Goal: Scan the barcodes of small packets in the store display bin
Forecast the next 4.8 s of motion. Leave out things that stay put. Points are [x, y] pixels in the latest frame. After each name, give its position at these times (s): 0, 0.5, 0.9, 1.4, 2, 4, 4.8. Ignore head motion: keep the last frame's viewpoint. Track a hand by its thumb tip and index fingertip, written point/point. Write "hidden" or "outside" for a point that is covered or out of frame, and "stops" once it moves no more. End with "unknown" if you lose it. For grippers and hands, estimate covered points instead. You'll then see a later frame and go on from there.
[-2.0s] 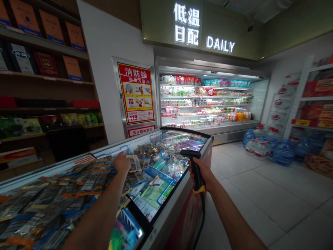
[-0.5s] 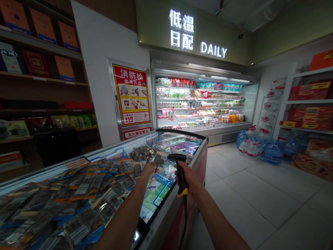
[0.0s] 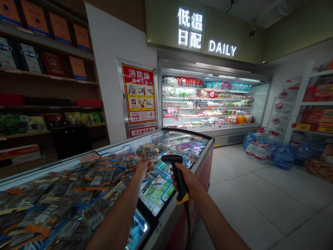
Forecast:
black and yellow barcode scanner: [178, 176] [184, 169] [194, 164] [204, 162] [205, 166] [177, 179] [175, 178]
small dark snack packet: hidden hidden [156, 149] [168, 144] hidden hidden hidden
small clear snack packet with orange edge: hidden hidden hidden [193, 153] [185, 160] hidden hidden
right hand: [176, 162]/[171, 170] [183, 158]/[179, 163] [192, 154]/[189, 159] [202, 154]/[198, 157] [203, 157]/[199, 160] [175, 165]/[170, 173] [174, 164]/[168, 171]

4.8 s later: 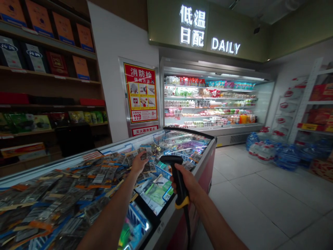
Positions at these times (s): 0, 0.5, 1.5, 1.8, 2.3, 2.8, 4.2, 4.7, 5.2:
black and yellow barcode scanner: [177, 178] [186, 171] [193, 173] [186, 172] [186, 171] [192, 171] [183, 177] [180, 178] [181, 175]
small dark snack packet: hidden [134, 160] [152, 157] [158, 156] [154, 154] hidden hidden hidden hidden
small dark snack packet: hidden hidden hidden hidden hidden [132, 162] hidden hidden [150, 153]
left hand: [148, 159]/[147, 152] [133, 164]/[134, 157] unknown
right hand: [175, 164]/[170, 171] [185, 160]/[182, 166] [191, 161]/[188, 166] [185, 159]/[181, 165] [185, 158]/[181, 164] [191, 160]/[187, 165] [182, 163]/[177, 169] [179, 163]/[174, 170] [180, 161]/[174, 167]

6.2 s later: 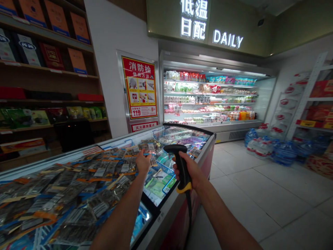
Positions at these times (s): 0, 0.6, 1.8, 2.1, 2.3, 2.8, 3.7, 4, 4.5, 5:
black and yellow barcode scanner: [181, 166] [188, 162] [209, 159] [194, 162] [193, 164] [205, 165] [168, 171] [167, 169] [163, 168] [120, 161]
small clear snack packet with orange edge: hidden hidden [181, 153] [176, 157] [175, 160] [182, 155] hidden hidden hidden hidden
small dark snack packet: hidden hidden hidden hidden hidden hidden [145, 152] [137, 155] [129, 161] hidden
left hand: [150, 154]/[145, 149] [141, 155]/[138, 150] [183, 157]/[182, 157] [175, 161]/[174, 154] [173, 162]/[175, 158] [181, 159]/[180, 154] [143, 158]/[143, 147] [136, 161]/[137, 150] [128, 167]/[130, 158] [116, 159]/[125, 156]
right hand: [180, 152]/[174, 159] [187, 151]/[182, 156] [208, 150]/[205, 154] [194, 151]/[191, 156] [192, 153]/[189, 158] [203, 154]/[200, 159] [166, 159]/[162, 165] [164, 156]/[161, 162] [160, 156]/[158, 160] [122, 150]/[117, 158]

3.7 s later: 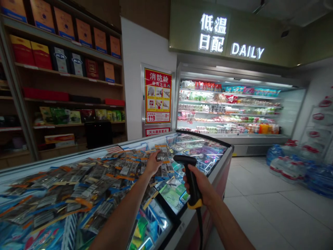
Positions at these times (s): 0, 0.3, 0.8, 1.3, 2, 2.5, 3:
black and yellow barcode scanner: [191, 178] [190, 176] [186, 174] [146, 162] [127, 158] [137, 160] [146, 162]
small dark snack packet: [163, 156] [157, 158] [150, 163] hidden hidden hidden hidden
left hand: [161, 162]/[161, 151] [156, 164]/[156, 153] [150, 168]/[151, 160] [144, 159]/[150, 157] [126, 147]/[133, 156] unknown
right hand: [189, 165]/[184, 171] [187, 162]/[183, 168] [184, 161]/[181, 166] [149, 151]/[143, 158] unknown

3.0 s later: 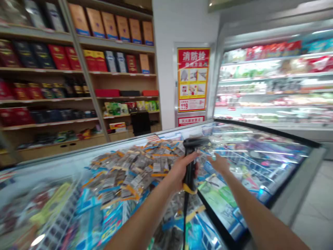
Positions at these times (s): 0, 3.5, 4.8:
black and yellow barcode scanner: [191, 163] [224, 186] [222, 183]
left hand: [198, 154]/[199, 162] [234, 175]/[231, 180] [231, 172]/[231, 180]
right hand: [208, 157]/[212, 155] [243, 161]/[248, 158] [243, 162]/[244, 161]

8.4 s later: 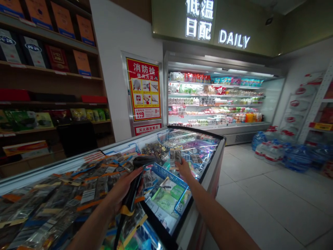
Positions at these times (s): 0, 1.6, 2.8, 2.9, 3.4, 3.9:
black and yellow barcode scanner: [134, 182] [140, 184] [108, 171] [109, 171] [122, 177] [128, 180]
small clear snack packet with orange edge: hidden hidden [137, 188] [137, 188] [140, 176] [163, 165]
left hand: [144, 168]/[144, 178] [152, 170]/[151, 180] [114, 155]/[124, 158] [114, 156]/[124, 160] [129, 162]/[132, 168] [138, 166]/[138, 176]
right hand: [175, 161]/[174, 161] [178, 165]/[176, 166] outside outside/[91, 242] [148, 169]/[148, 170] [167, 162]/[167, 163]

